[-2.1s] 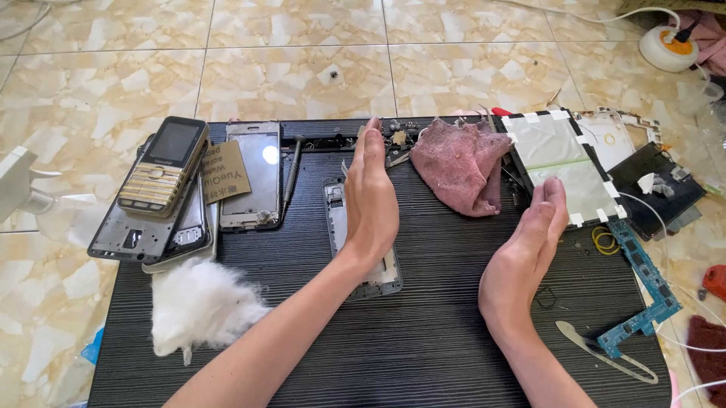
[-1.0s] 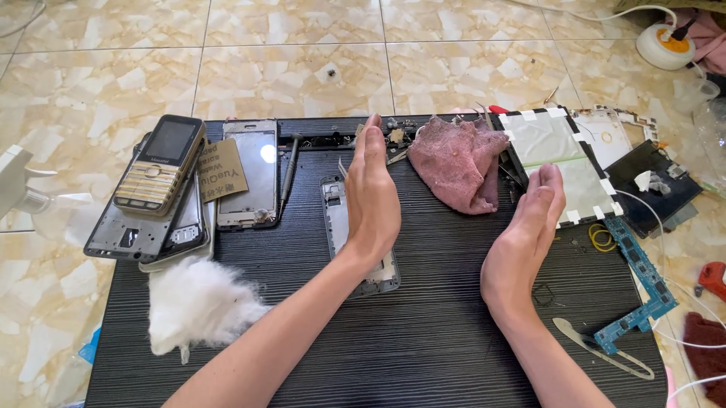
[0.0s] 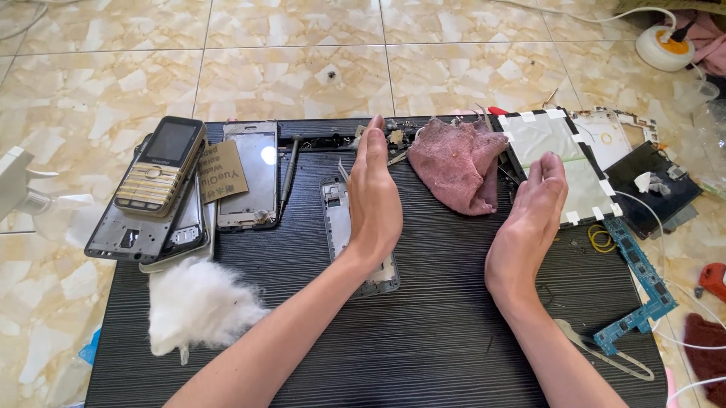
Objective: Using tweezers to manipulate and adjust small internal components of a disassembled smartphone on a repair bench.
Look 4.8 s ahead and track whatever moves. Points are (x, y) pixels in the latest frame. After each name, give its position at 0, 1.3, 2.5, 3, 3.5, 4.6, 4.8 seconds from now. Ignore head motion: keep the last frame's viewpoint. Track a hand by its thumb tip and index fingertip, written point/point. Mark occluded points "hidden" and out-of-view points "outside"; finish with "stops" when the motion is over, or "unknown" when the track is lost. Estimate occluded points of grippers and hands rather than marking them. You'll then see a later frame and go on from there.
metal tweezers: (344, 172) (344, 172) (344, 172) (344, 172) (350, 190) (412, 177) (398, 180)
left hand: (372, 135)/(378, 115) (373, 103)/(375, 86) (483, 105)/(488, 79) (349, 136)/(364, 131) (319, 159)/(328, 135) (357, 204)/(337, 149) (359, 203)/(335, 146)
right hand: (558, 187)/(555, 155) (585, 173)/(558, 135) (485, 82)/(452, 62) (401, 151)/(392, 146) (352, 202)/(367, 199) (388, 162)/(381, 163) (368, 185)/(373, 166)

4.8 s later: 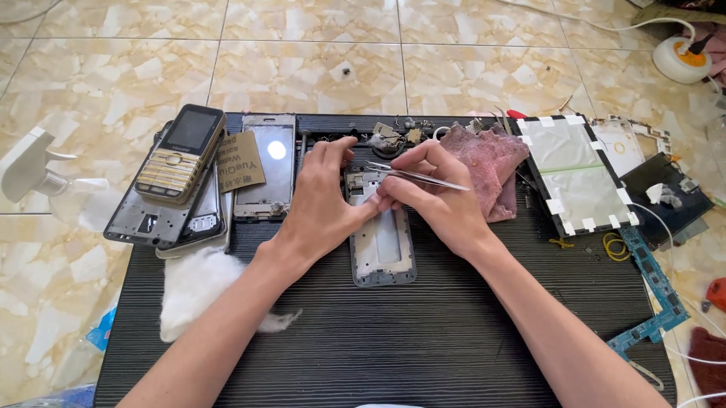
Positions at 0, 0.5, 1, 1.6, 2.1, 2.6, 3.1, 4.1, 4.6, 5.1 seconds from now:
metal tweezers: (420, 178) (413, 181) (410, 181) (408, 180) (407, 182) (405, 184) (405, 181) (410, 180) (382, 190) (411, 170)
left hand: (377, 200)/(356, 141) (381, 198)/(352, 161) (381, 198)/(354, 167) (382, 199)/(354, 167) (381, 198)/(353, 168) (379, 200)/(354, 168) (380, 200)/(354, 168) (368, 180)/(375, 171) (359, 174)/(372, 165) (362, 170)/(372, 164)
right hand: (388, 182)/(393, 163) (375, 182)/(381, 174) (374, 185)/(378, 178) (377, 182)/(380, 176) (375, 183)/(379, 178) (372, 186)/(376, 180) (376, 183)/(378, 178) (375, 186)/(381, 170) (392, 195)/(388, 186) (394, 181)/(397, 160)

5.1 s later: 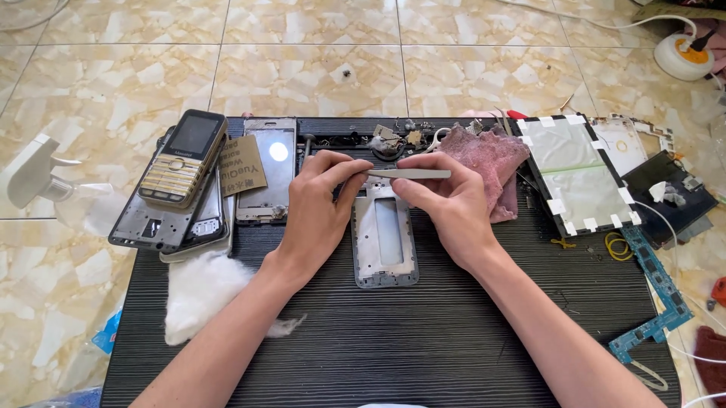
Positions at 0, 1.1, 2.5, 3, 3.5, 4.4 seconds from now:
grey smartphone mid-frame: (383, 230) (376, 230) (362, 229) stops
left hand: (362, 173)/(372, 166) (376, 196)/(351, 159) (393, 210)/(354, 171) stops
right hand: (394, 183)/(397, 162) (379, 182)/(387, 176) stops

